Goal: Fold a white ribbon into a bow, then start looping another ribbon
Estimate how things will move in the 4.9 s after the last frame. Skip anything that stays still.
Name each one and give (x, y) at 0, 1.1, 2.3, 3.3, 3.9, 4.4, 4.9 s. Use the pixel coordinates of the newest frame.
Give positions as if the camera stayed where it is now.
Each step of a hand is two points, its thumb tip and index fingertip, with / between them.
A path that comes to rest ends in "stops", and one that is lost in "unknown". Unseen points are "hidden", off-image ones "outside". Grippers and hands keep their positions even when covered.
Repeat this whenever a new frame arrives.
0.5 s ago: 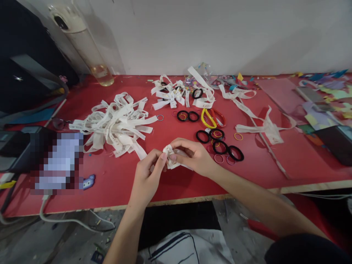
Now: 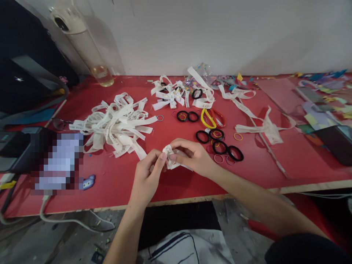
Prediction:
folded white printed ribbon: (170, 156) (172, 148) (169, 155) (169, 152) (169, 154) stops
left hand: (164, 154)/(166, 166) (172, 157)/(171, 167) (160, 151)/(163, 165) (169, 155)/(169, 164) (165, 153)/(165, 157) (165, 152)/(164, 165) (166, 153)/(164, 166)
right hand: (171, 157)/(167, 152) (173, 149)/(170, 141) (171, 156)/(167, 149) stops

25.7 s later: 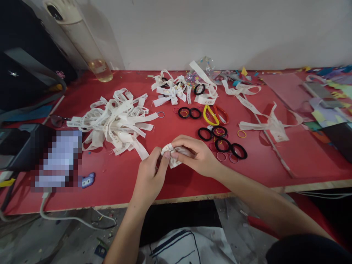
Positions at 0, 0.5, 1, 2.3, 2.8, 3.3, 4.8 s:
folded white printed ribbon: (171, 155) (171, 154) (171, 154) (172, 153) (171, 154) (171, 152) (173, 145)
right hand: (173, 155)/(168, 151) (173, 155)/(169, 151) (174, 154)/(169, 151) (176, 154)/(169, 150) (175, 154)/(168, 151) (173, 153)/(168, 147) (176, 147)/(170, 137)

